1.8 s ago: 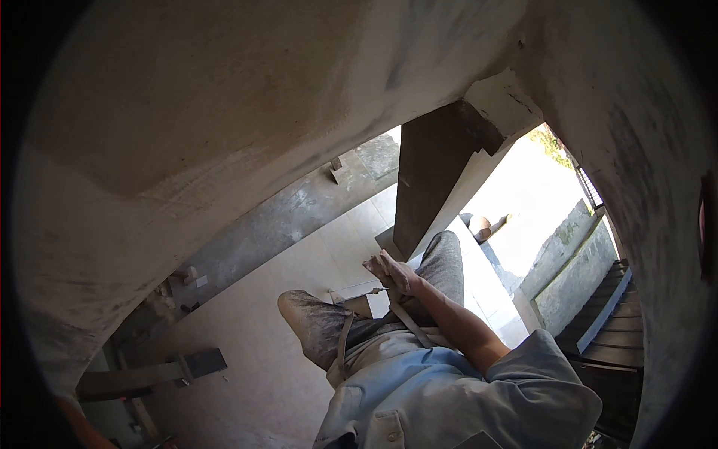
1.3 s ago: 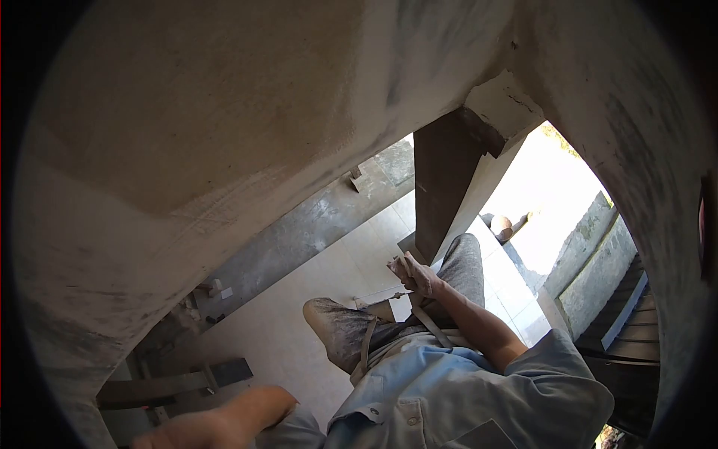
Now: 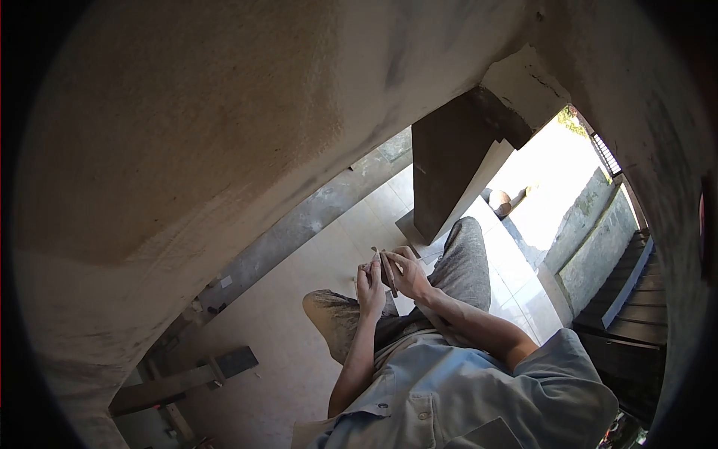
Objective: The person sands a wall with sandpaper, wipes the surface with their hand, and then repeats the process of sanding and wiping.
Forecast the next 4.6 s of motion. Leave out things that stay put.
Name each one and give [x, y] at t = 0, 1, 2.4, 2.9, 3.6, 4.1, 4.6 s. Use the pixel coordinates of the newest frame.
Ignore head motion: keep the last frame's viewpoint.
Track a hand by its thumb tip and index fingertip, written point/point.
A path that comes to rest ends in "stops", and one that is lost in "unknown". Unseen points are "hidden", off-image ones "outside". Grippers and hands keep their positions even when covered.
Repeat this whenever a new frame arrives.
folded dusty sandpaper: [377, 262] [377, 275] [376, 284] [372, 286] [374, 284] [367, 281] [322, 306]
folded dusty sandpaper: [389, 273] [391, 278] [387, 278] [386, 280] [398, 256] [382, 276] [404, 264]
left hand: [374, 263]/[378, 269] [381, 269]/[385, 271] [367, 270]/[380, 265] [359, 274]/[375, 268] [360, 274]/[368, 266] [356, 268]/[369, 256] [328, 322]/[319, 288]
right hand: [391, 264]/[385, 255] [390, 268]/[385, 258] [380, 269]/[376, 251] [381, 272]/[378, 255] [400, 250]/[390, 244] [382, 272]/[370, 251] [399, 259]/[397, 260]

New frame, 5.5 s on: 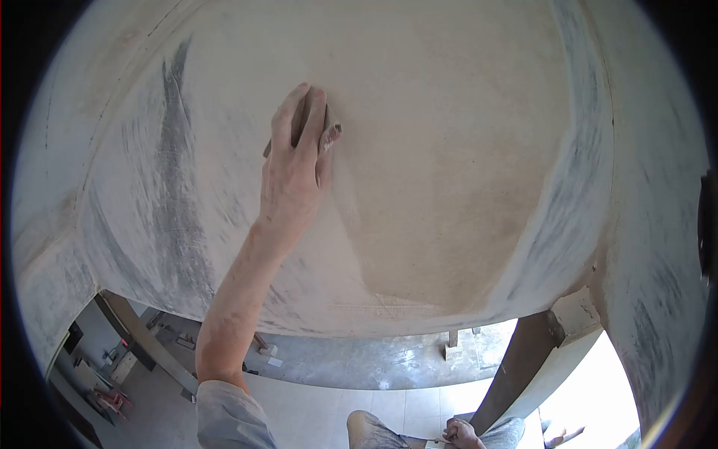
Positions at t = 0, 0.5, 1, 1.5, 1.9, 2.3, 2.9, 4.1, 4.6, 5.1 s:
folded dusty sandpaper: [305, 126] [300, 48] [309, 24] [312, 8] outside [319, 10] [320, 35] [342, 90] [332, 89] [334, 109]
left hand: [327, 130]/[322, 94] [321, 42]/[325, 17] [330, 22]/[331, 4] [323, 5]/outside outside [336, 13]/outside [341, 41]/[333, 20] [374, 95]/[367, 63] [358, 100]/[353, 64] [357, 115]/[350, 84]
right hand: [452, 426]/[452, 426] [449, 424]/[448, 426] [449, 422]/[448, 424] [450, 424]/[449, 425] [450, 424]/[448, 425] [449, 422]/[447, 424] [447, 431]/[450, 431] [441, 438]/[448, 435] [444, 432]/[450, 430] [449, 427]/[452, 427]

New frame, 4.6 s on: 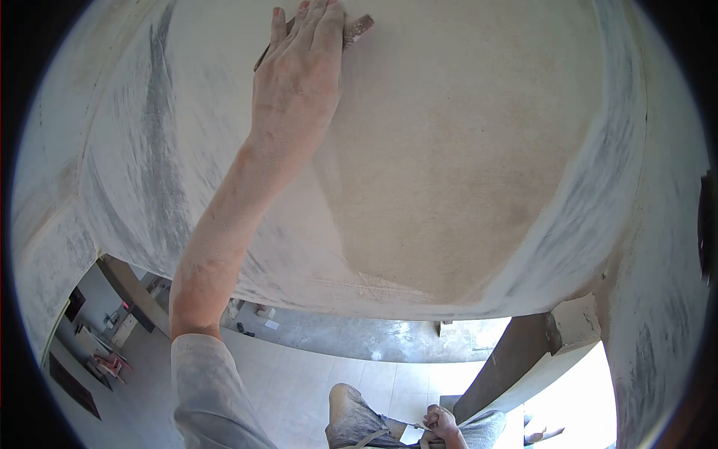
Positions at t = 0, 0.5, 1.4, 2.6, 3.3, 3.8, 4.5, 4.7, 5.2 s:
folded dusty sandpaper: [314, 37] [315, 60] [288, 112] [272, 113] [275, 94] [309, 96] [310, 178] [307, 184] [317, 236]
left hand: [345, 49]/[340, 9] [343, 67]/[336, 30] [312, 112]/[316, 79] [289, 114]/[292, 85] [297, 92]/[298, 59] [319, 116]/[310, 92] [340, 181]/[331, 149] [335, 180]/[327, 148] [336, 229]/[333, 204]

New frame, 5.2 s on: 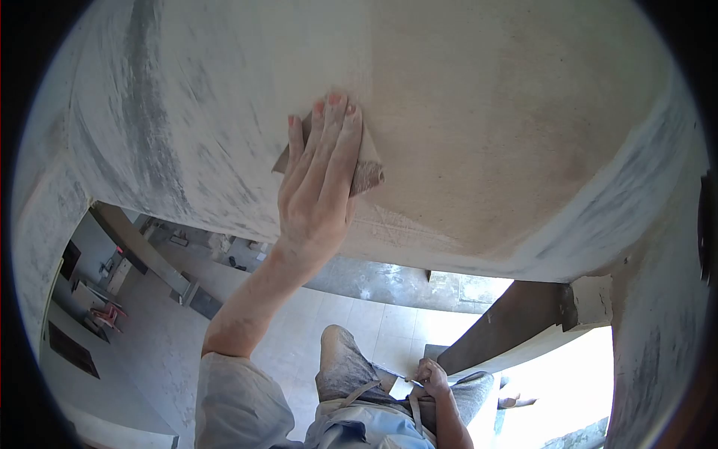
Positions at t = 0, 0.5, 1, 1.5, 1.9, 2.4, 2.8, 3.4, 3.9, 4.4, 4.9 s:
folded dusty sandpaper: [331, 155] [342, 157] [354, 136] [374, 73] [368, 81] outside hidden outside outside hidden hidden
left hand: [358, 148]/[357, 114] [365, 150]/[368, 114] [396, 152]/[391, 97] [424, 89]/[420, 31] [404, 84]/[403, 36] unknown

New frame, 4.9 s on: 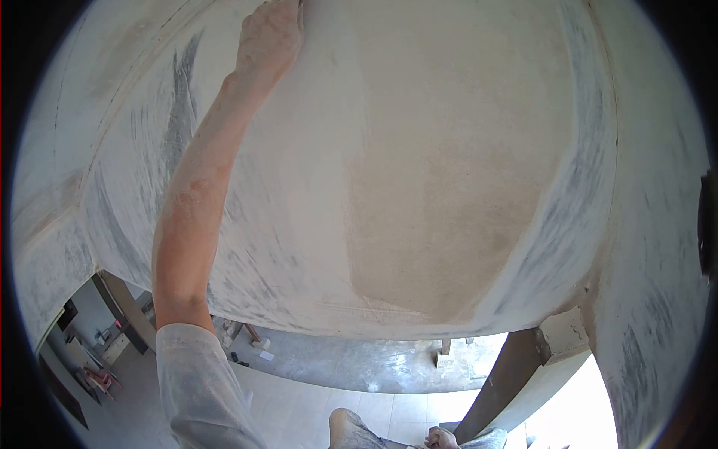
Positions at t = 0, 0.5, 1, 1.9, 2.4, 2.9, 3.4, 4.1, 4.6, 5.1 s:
folded dusty sandpaper: [295, 27] [306, 54] [318, 85] [326, 90] [291, 46] [272, 114] [265, 121] [374, 367] [407, 422] [405, 432]
folded dusty sandpaper: [432, 438] [433, 439] [434, 438] [434, 439] [433, 439] [432, 440] [432, 439] [434, 438] [418, 416] [424, 432]
left hand: [301, 5]/[290, 4] [315, 17]/[310, 4] [327, 76]/[332, 58] [319, 80]/[329, 53] [296, 46]/[301, 28] [289, 108]/[287, 85] [286, 131]/[285, 106] [379, 368]/[385, 347] [412, 407]/[420, 410] [407, 419]/[415, 423]
right hand: [429, 434]/[428, 435] [435, 431]/[432, 433] [426, 438]/[431, 438] [435, 431]/[433, 431] [433, 430]/[432, 431] [426, 440]/[430, 438] [426, 442]/[431, 439] [433, 434]/[432, 435] [418, 416]/[420, 400] [418, 430]/[423, 419]

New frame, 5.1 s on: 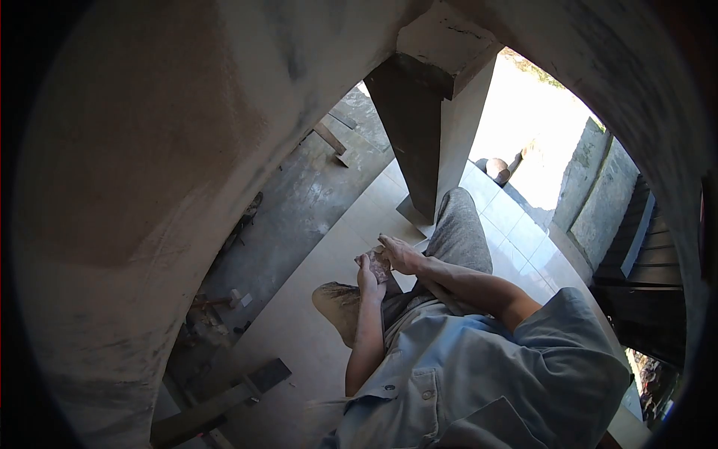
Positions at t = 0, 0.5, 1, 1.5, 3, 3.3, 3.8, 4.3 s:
folded dusty sandpaper: [375, 265] [372, 263] [364, 261] [360, 262] [361, 260] [363, 259] [364, 259] [368, 262]
folded dusty sandpaper: [388, 251] [378, 257] [368, 258] [365, 256] [366, 255] [371, 252] [369, 252] [377, 257]
left hand: [362, 253]/[373, 248] [359, 249]/[369, 244] [354, 252]/[366, 247] [346, 253]/[360, 247] [355, 254]/[366, 244] [358, 254]/[365, 244] [355, 257]/[363, 247] [356, 261]/[364, 252]
right hand: [381, 255]/[374, 240] [381, 254]/[372, 241] [374, 260]/[361, 247] [371, 256]/[359, 242] [370, 253]/[363, 242] [374, 248]/[369, 237] [371, 254]/[365, 244] [377, 256]/[372, 246]

